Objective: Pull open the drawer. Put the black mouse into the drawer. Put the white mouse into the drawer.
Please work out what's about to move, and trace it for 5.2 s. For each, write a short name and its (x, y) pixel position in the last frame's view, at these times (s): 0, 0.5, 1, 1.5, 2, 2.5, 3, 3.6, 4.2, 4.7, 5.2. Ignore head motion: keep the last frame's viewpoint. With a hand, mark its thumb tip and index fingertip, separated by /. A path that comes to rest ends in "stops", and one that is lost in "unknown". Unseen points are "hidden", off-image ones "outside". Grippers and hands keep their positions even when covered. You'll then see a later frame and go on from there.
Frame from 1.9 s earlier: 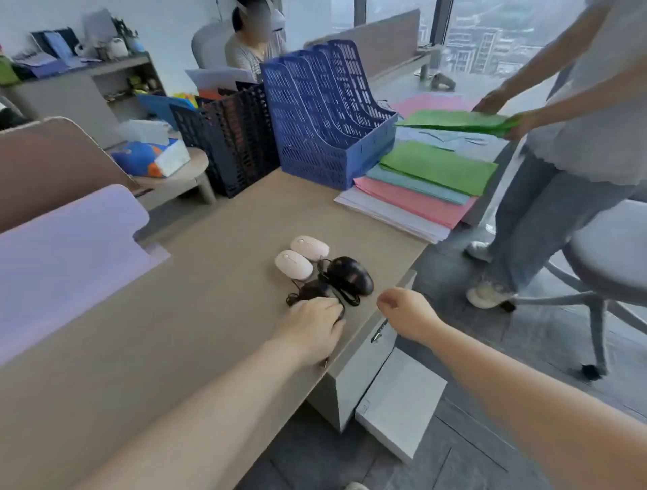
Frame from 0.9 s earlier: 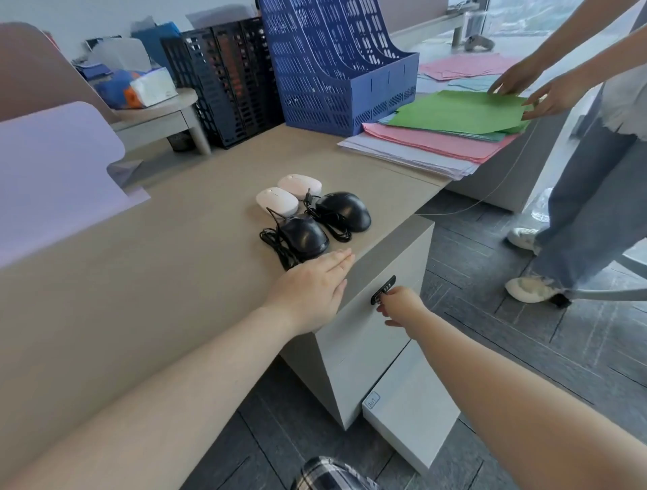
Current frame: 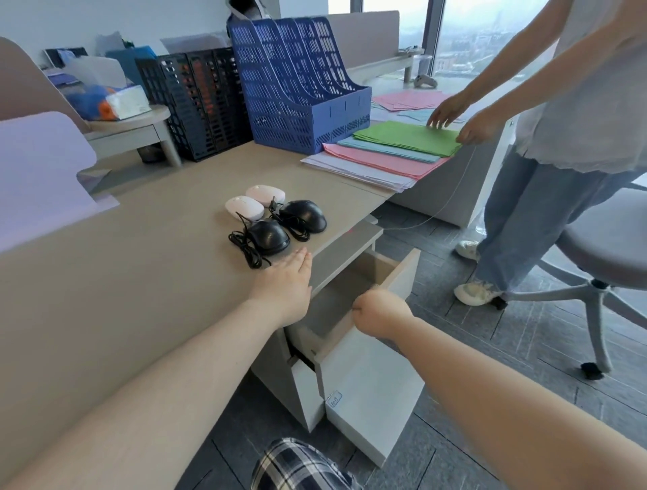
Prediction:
light wooden drawer: (356, 308) (387, 346) (399, 347) stops
black wired mouse: (267, 236) (267, 236) (267, 236) (267, 236) (272, 236) (299, 241) (366, 279) (345, 309) (341, 314) (344, 312) (345, 319)
black wired mouse: (303, 216) (303, 216) (303, 216) (303, 216) (295, 214) (335, 223) (398, 257) (376, 294) (361, 297) (362, 294) (370, 299)
left hand: (311, 276)/(308, 241) (306, 285)/(304, 248) (308, 268)/(304, 258) (292, 248)/(275, 226) (289, 240)/(277, 222) (310, 257)/(306, 235) (379, 293)/(373, 268) (352, 320)/(355, 305) (364, 325)/(349, 303) (366, 318)/(343, 294) (343, 226)/(333, 233)
right hand: (360, 311)/(361, 321) (420, 336)/(439, 356) (426, 331)/(435, 341) (359, 277)/(362, 287) (287, 221)/(298, 191) (334, 233)/(337, 208) (403, 264)/(399, 248) (378, 302)/(376, 284) (364, 309)/(361, 284) (368, 301)/(366, 286) (356, 233)/(359, 245)

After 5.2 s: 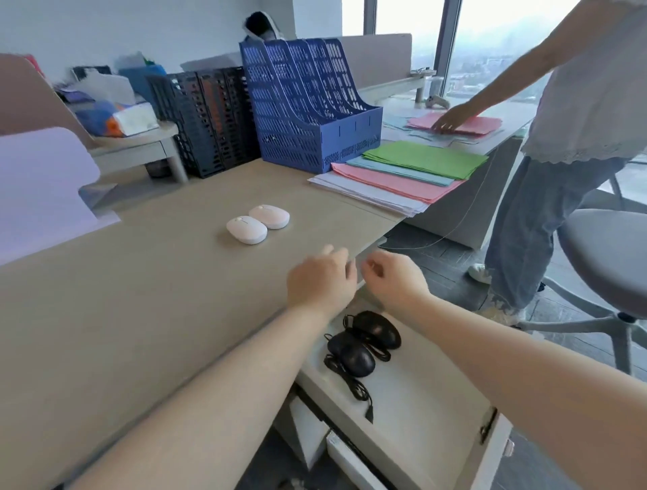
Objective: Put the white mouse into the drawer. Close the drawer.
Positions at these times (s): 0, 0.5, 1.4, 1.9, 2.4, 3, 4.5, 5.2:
light wooden drawer: (414, 394) (414, 394) (414, 394) (414, 394) (414, 394) (414, 394) (388, 373) (347, 335)
white wireless mouse: (247, 229) (247, 229) (291, 255) (389, 344) (399, 393) (408, 395) (368, 366) hidden
pinkish-white wireless mouse: (270, 216) (270, 216) (323, 235) (424, 304) (411, 360) (411, 364) (388, 347) hidden
left hand: (352, 256)/(341, 263) (272, 245)/(239, 223) (314, 266)/(274, 229) (416, 366)/(378, 309) (426, 413)/(389, 362) (428, 427)/(391, 365) (326, 264)/(306, 240) (320, 255)/(308, 237)
right hand: (366, 263)/(369, 275) (285, 227)/(292, 210) (323, 244)/(338, 219) (423, 307)/(430, 298) (411, 370)/(418, 354) (413, 379)/(423, 359) (457, 348)/(474, 331) (371, 309)/(367, 314)

